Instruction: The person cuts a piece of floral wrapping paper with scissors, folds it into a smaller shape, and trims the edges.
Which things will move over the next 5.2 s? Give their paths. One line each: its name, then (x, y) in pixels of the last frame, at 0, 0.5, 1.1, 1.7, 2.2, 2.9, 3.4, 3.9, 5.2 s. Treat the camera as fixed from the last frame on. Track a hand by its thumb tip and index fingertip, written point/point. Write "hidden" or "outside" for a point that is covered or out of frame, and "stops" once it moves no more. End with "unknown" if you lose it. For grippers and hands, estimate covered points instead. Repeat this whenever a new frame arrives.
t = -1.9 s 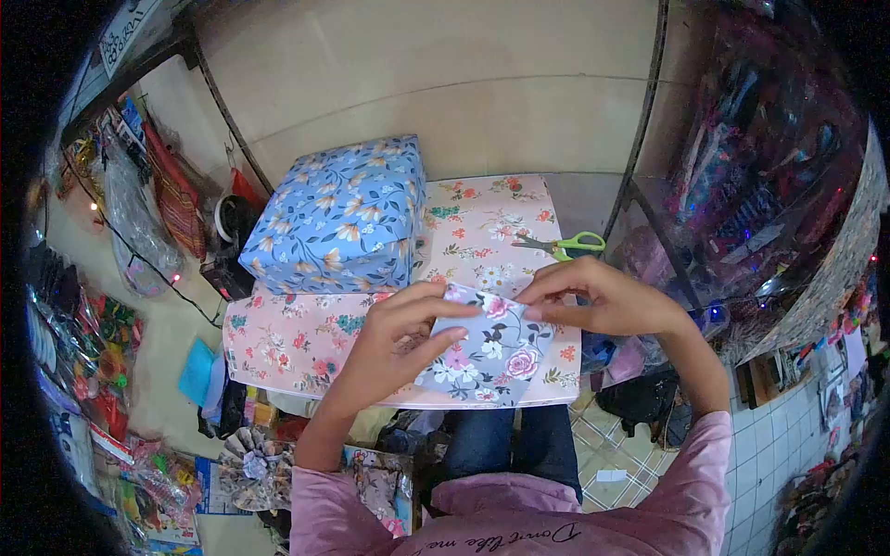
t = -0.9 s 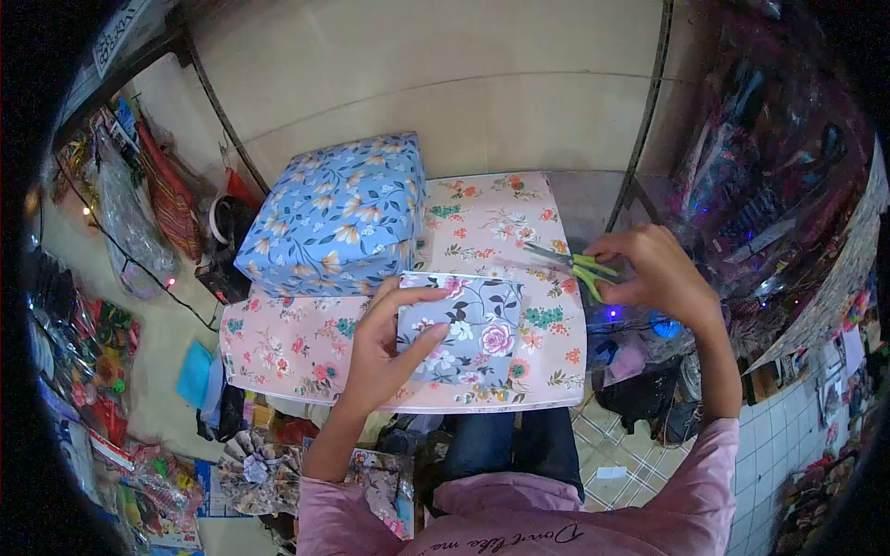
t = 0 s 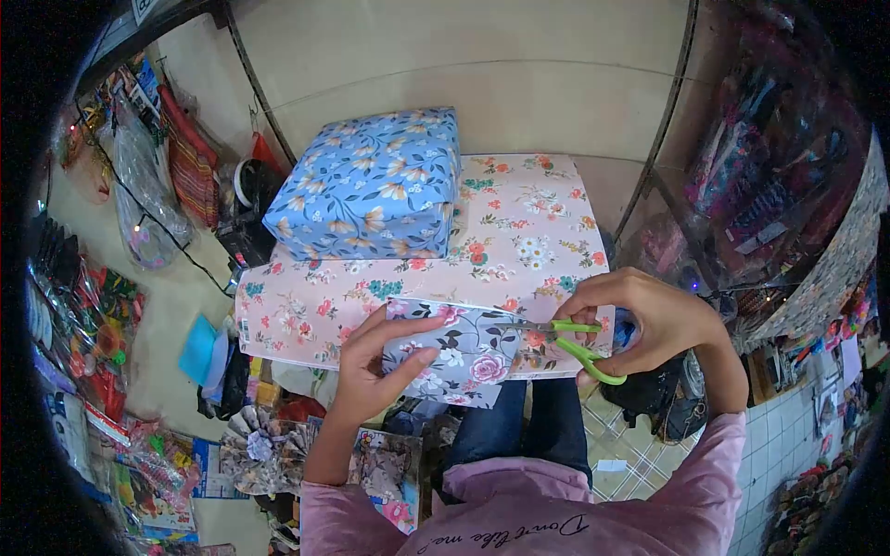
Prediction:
folded grey floral paper: (449, 352) (435, 370) (398, 425) (402, 447) (379, 450) (393, 445) (399, 443) (405, 446) (408, 445)
green-handled scissors: (559, 335) (545, 359) (463, 427) (464, 450) (422, 452) (431, 443) (441, 436) (438, 436) (432, 431)
left hand: (432, 356)/(433, 319) (418, 371)/(417, 337) (383, 423)/(382, 393) (392, 444)/(393, 418) (369, 450)/(371, 426) (384, 444)/(389, 422) (391, 443)/(397, 419) (398, 444)/(404, 421) (402, 443)/(408, 420)
right hand: (594, 372)/(565, 331) (584, 377)/(558, 350) (508, 432)/(490, 415) (502, 451)/(488, 435) (458, 457)/(448, 439) (463, 453)/(456, 436) (470, 447)/(465, 432) (465, 448)/(454, 428) (455, 444)/(445, 432)

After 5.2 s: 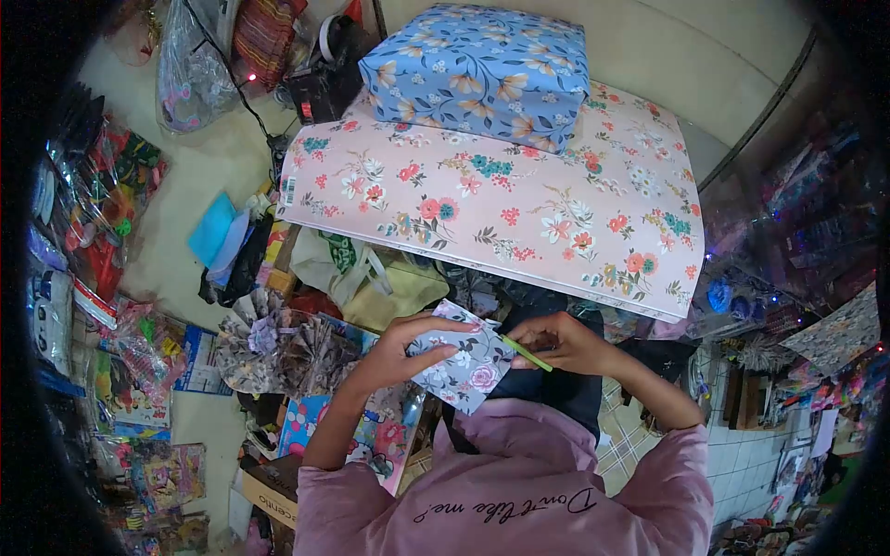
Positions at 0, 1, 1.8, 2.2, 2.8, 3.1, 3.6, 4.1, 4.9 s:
folded grey floral paper: (460, 357) (437, 361) (443, 369) (425, 366) (600, 163) (630, 136) (643, 181) (644, 166) (649, 144)
green-handled scissors: (508, 342) (472, 337) (466, 339) (481, 342) (695, 191) (713, 145) (708, 175) (720, 209) (719, 173)
left hand: (454, 354)/(467, 328) (430, 357)/(441, 333) (436, 365)/(448, 340) (415, 362)/(424, 336) (593, 157)/(559, 73) (622, 116)/(607, 88) (629, 190)/(624, 153) (622, 208)/(648, 199) (619, 169)/(629, 136)
right hand: (513, 366)/(501, 350) (475, 360)/(474, 351) (467, 364)/(471, 353) (489, 373)/(491, 353) (706, 217)/(714, 193) (707, 159)/(698, 141) (688, 195)/(686, 178) (702, 225)/(704, 191) (704, 191)/(702, 158)

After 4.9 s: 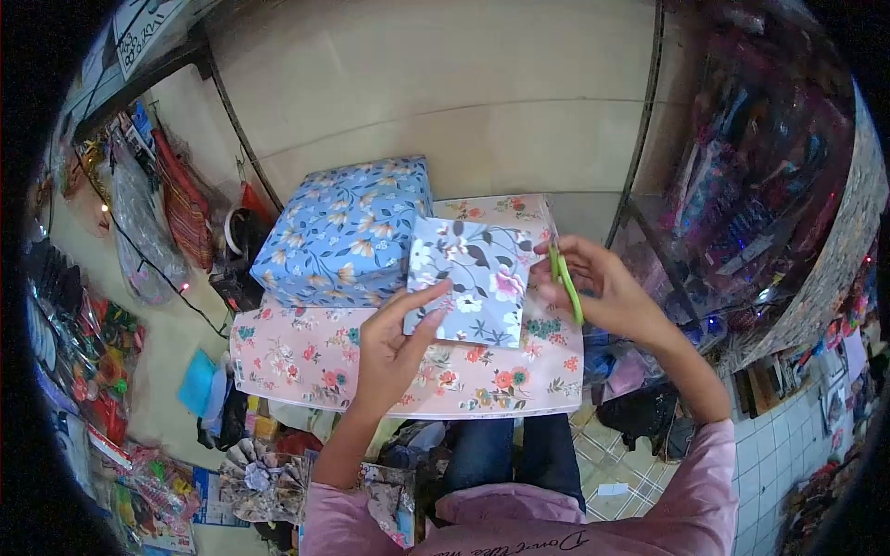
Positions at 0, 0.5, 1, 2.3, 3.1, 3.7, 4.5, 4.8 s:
folded grey floral paper: (469, 281) (487, 322) (486, 324) (471, 286) (470, 284) (471, 287) (475, 290) (479, 295)
green-handled scissors: (559, 267) (587, 319) (578, 383) (540, 351) (532, 345) (537, 353) (537, 356) (538, 361)
left hand: (439, 321)/(443, 285) (476, 357)/(447, 290) (484, 375)/(502, 354) (472, 338)/(490, 313) (473, 341)/(489, 316) (471, 344)/(491, 320) (473, 353)/(490, 326) (474, 358)/(493, 331)
right hand: (542, 296)/(540, 258) (599, 345)/(571, 331) (602, 409)/(568, 385) (562, 373)/(531, 359) (553, 364)/(523, 354) (555, 375)/(528, 362) (550, 376)/(530, 374) (547, 380)/(529, 378)

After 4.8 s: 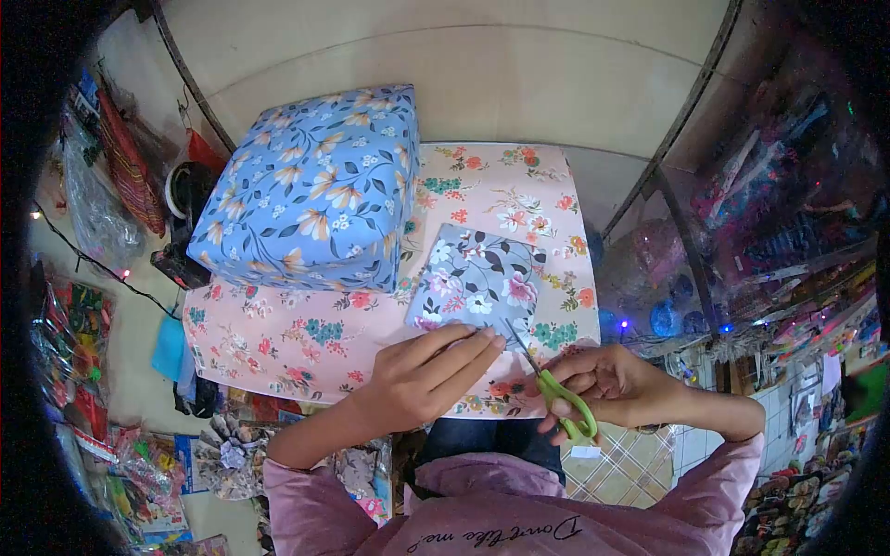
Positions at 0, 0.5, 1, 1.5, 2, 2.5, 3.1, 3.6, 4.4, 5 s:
folded grey floral paper: (477, 286) (482, 299) (491, 327) (512, 342) (512, 344) (515, 344) (525, 365) hidden hidden (508, 405)
green-handled scissors: (545, 379) (549, 398) (542, 421) (538, 427) (539, 425) (539, 425) (544, 430) (541, 430) (548, 425) (551, 441)
left hand: (466, 370)/(494, 342) (470, 381)/(494, 365) (483, 401)/(499, 380) (482, 421)/(498, 381) (481, 419)/(500, 384) (477, 424)/(500, 391) (491, 390)/(503, 350) unknown
right hand: (556, 409)/(531, 396) (561, 438)/(536, 419) (542, 449)/(528, 422) (532, 454)/(529, 423) (528, 452)/(529, 422) (527, 451)/(527, 421) (534, 455)/(532, 429) (530, 450)/(531, 427) (533, 447)/(536, 431) (539, 473)/(542, 439)

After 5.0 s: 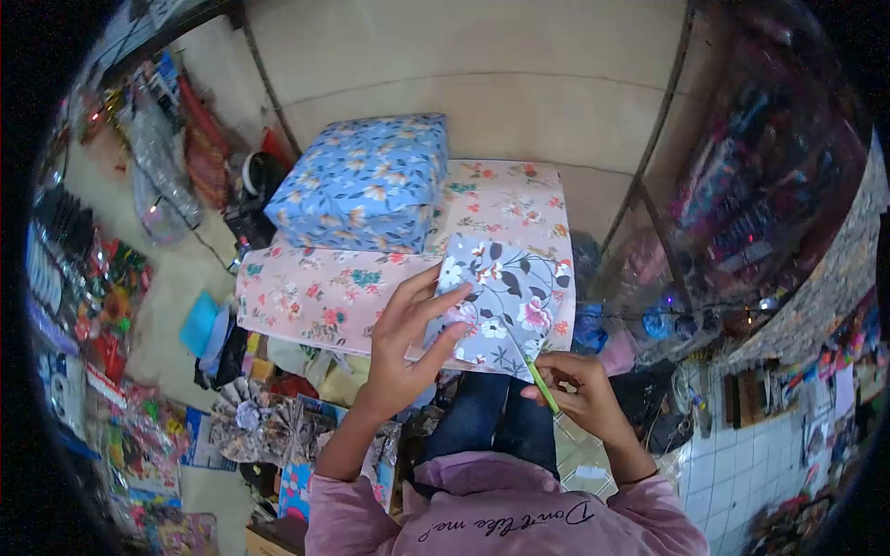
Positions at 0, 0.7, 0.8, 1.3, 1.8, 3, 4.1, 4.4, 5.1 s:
folded grey floral paper: (492, 306) (327, 372) (307, 379) (304, 410) (316, 429) (312, 434) (331, 440) (335, 440) (337, 446)
green-handled scissors: (533, 370) (376, 402) (361, 406) (360, 430) (376, 435) (343, 444) (350, 444) (351, 445) (356, 451)
left hand: (462, 326)/(464, 286) (310, 393)/(289, 363) (295, 398)/(275, 367) (298, 432)/(271, 405) (311, 451)/(284, 428) (314, 455)/(291, 433) (332, 460)/(311, 438) (337, 462)/(317, 440) (308, 445)/(305, 440)
right hand: (522, 397)/(526, 370) (378, 428)/(383, 419) (365, 433)/(367, 421) (358, 453)/(361, 440) (379, 454)/(372, 442) (348, 463)/(339, 449) (355, 466)/(349, 452) (355, 467)/(348, 452) (364, 476)/(356, 456)

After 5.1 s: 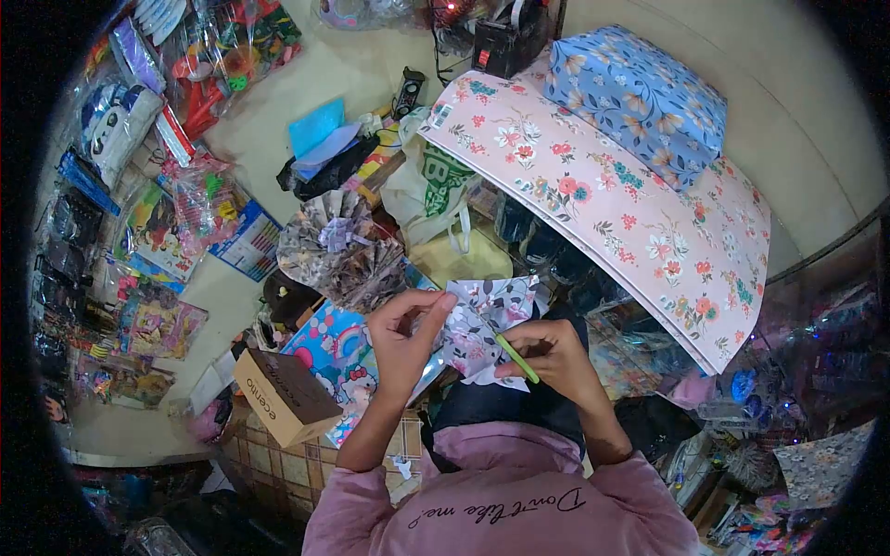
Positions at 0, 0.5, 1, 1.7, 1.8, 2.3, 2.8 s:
folded grey floral paper: (487, 325) (484, 326) (487, 324) (493, 322) (491, 320) (427, 310) (440, 330)
green-handled scissors: (502, 342) (504, 344) (503, 343) (505, 341) (505, 339) (545, 333) (513, 296)
left hand: (448, 305)/(446, 297) (450, 309)/(446, 303) (449, 308)/(447, 300) (454, 306)/(453, 299) (455, 304)/(453, 297) (376, 278)/(379, 278) (391, 296)/(390, 296)
right hand: (494, 377)/(496, 348) (496, 375)/(500, 354) (494, 376)/(499, 350) (496, 371)/(502, 352) (496, 369)/(501, 350) (525, 366)/(523, 323) (479, 325)/(481, 294)

